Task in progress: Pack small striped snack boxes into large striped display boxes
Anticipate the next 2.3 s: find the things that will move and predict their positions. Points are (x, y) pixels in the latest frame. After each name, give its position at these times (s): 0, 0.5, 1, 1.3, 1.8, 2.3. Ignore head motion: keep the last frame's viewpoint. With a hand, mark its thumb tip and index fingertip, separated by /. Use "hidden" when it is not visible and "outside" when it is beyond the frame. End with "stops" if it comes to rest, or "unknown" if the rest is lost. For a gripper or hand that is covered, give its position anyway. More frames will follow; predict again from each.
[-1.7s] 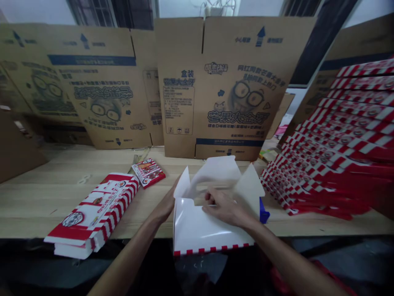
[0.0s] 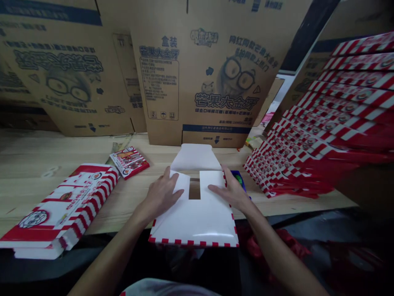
large striped display box: (195, 206) (198, 207) (196, 211) (194, 213) (192, 209) (248, 180)
left hand: (181, 189)/(178, 182) (182, 187)/(178, 174) (172, 184)/(174, 171) (175, 184)/(173, 171) unknown
right hand: (209, 188)/(216, 165) (204, 140)/(196, 155) (193, 200)/(185, 171) (207, 182)/(203, 160) (214, 179)/(217, 169) (288, 121)/(272, 102)

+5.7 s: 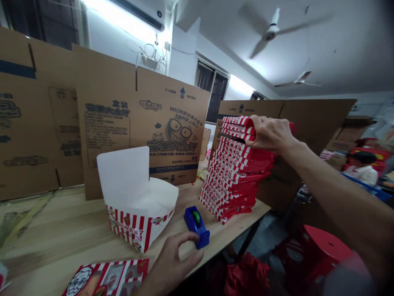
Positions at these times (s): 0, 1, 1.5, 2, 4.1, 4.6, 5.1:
bunch of striped snack boxes: (246, 128) hidden hidden outside (81, 289) outside (41, 279)
right hand: (245, 137)/(253, 121) (235, 263)/(235, 257) (223, 279)/(224, 277) (150, 284)/(152, 270) (126, 253)/(128, 227) outside/(92, 238) (90, 279)/(68, 230)

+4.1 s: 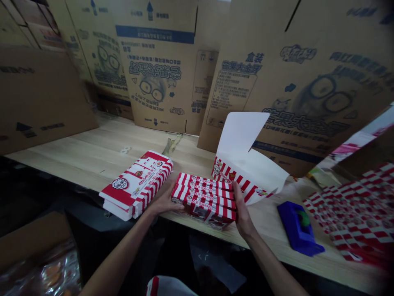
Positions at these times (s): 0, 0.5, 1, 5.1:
bunch of striped snack boxes: (204, 199) (199, 196) (198, 181) hidden
left hand: (185, 208)/(181, 179) (184, 204)/(178, 177) (166, 179)/(164, 161) unknown
right hand: (234, 200)/(235, 182) (213, 212)/(214, 174) (223, 200)/(214, 161) unknown

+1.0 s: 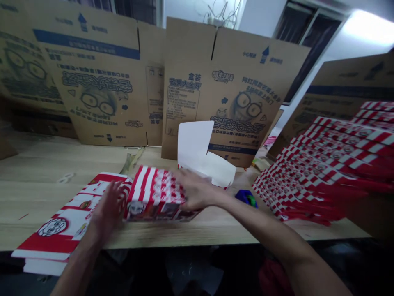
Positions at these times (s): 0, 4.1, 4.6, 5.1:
bunch of striped snack boxes: (159, 194) hidden (205, 181) (205, 181)

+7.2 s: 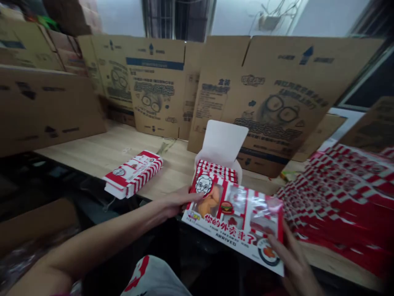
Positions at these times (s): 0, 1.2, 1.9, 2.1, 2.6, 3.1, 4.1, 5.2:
large striped display box: (219, 164) (219, 164) (219, 164) (219, 164) (219, 164) (219, 164) (215, 176) (216, 179)
bunch of striped snack boxes: (217, 173) (217, 173) (217, 173) (217, 173) (217, 173) (217, 173) (217, 178) (219, 184)
bunch of striped snack boxes: (234, 218) (191, 193) (185, 191) (185, 190) (183, 189) (180, 189) (239, 140) (220, 157)
left hand: (205, 196)/(210, 194) (174, 200)/(177, 178) (174, 202)/(176, 179) (174, 202)/(175, 177) (171, 204)/(173, 179) (169, 204)/(168, 176) (225, 177)/(216, 170) (227, 185)/(215, 175)

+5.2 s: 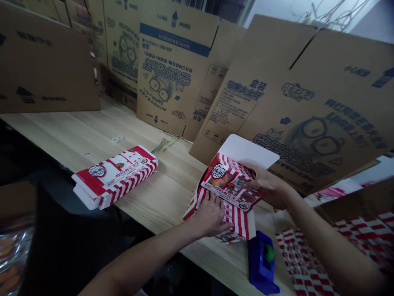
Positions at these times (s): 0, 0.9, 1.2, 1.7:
bunch of striped snack boxes: (233, 183) (223, 183) (224, 189) (228, 192)
left hand: (236, 225)/(220, 203) (235, 223)/(222, 205) (196, 181)/(197, 177) (191, 171)/(198, 167)
right hand: (243, 185)/(235, 165) (227, 186)/(225, 171) (213, 189)/(213, 177) (259, 188)/(252, 175)

